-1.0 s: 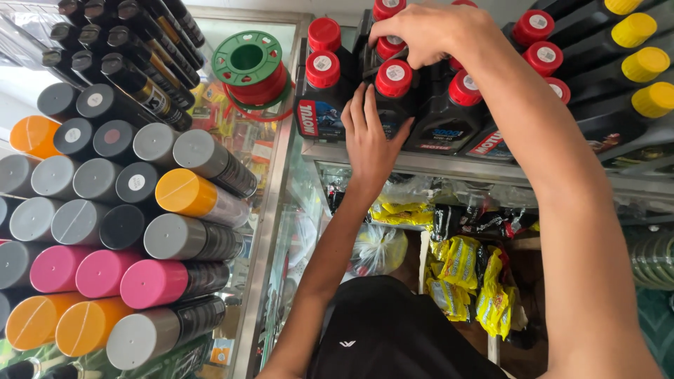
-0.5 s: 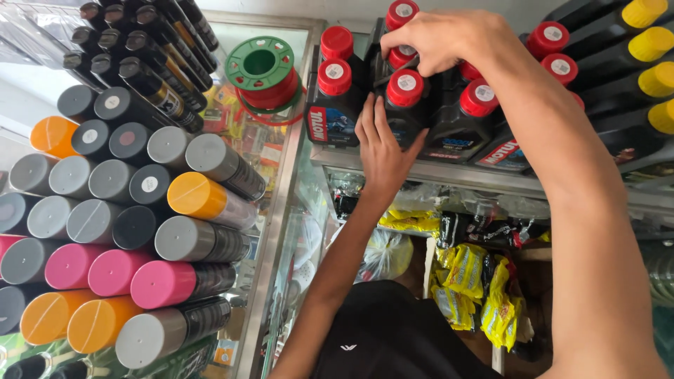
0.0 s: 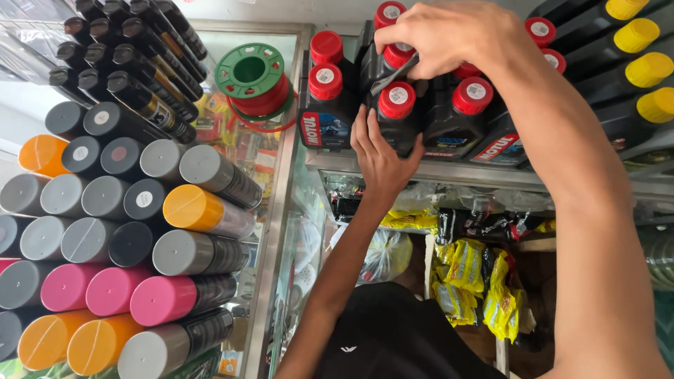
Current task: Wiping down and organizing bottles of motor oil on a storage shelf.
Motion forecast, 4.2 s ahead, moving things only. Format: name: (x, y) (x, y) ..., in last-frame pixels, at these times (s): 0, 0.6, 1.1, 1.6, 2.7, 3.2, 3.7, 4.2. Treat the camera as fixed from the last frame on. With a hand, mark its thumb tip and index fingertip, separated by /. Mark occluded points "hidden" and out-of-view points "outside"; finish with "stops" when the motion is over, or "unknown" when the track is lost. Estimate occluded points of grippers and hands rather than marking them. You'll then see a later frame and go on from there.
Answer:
grey Motul oil bottle with red cap: (385, 67) (397, 58) (421, 73) (456, 95) (420, 170) (432, 188) (446, 220) (490, 275)
grey wiping cloth: (394, 75) (414, 53) (454, 62) (514, 75) (437, 189) (445, 218) (468, 264) (527, 331)
left hand: (417, 134)/(372, 111) (413, 132)/(368, 119) (418, 125)/(373, 108) (431, 171)/(366, 117) (403, 219)/(403, 193) (403, 222)/(399, 200) (426, 252)/(414, 224) (479, 306)/(457, 270)
right hand: (420, 78)/(393, 53) (434, 47)/(399, 10) unknown

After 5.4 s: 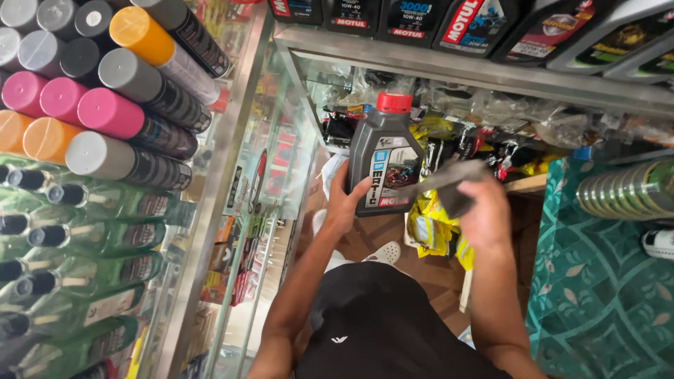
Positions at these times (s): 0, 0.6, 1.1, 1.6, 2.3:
grey Motul oil bottle with red cap: (385, 158) (390, 146) (384, 140) (395, 141) (404, 135)
grey wiping cloth: (451, 185) (379, 178) (424, 165) (377, 151) (390, 144)
left hand: (374, 181)/(358, 158) (372, 163)/(369, 145) (367, 149)/(365, 132) (373, 155)/(378, 141) (376, 154)/(383, 141)
right hand: (453, 179)/(455, 167) (346, 204)/(369, 176) (435, 166)/(432, 173) (340, 168)/(359, 160) (357, 180)/(381, 140)

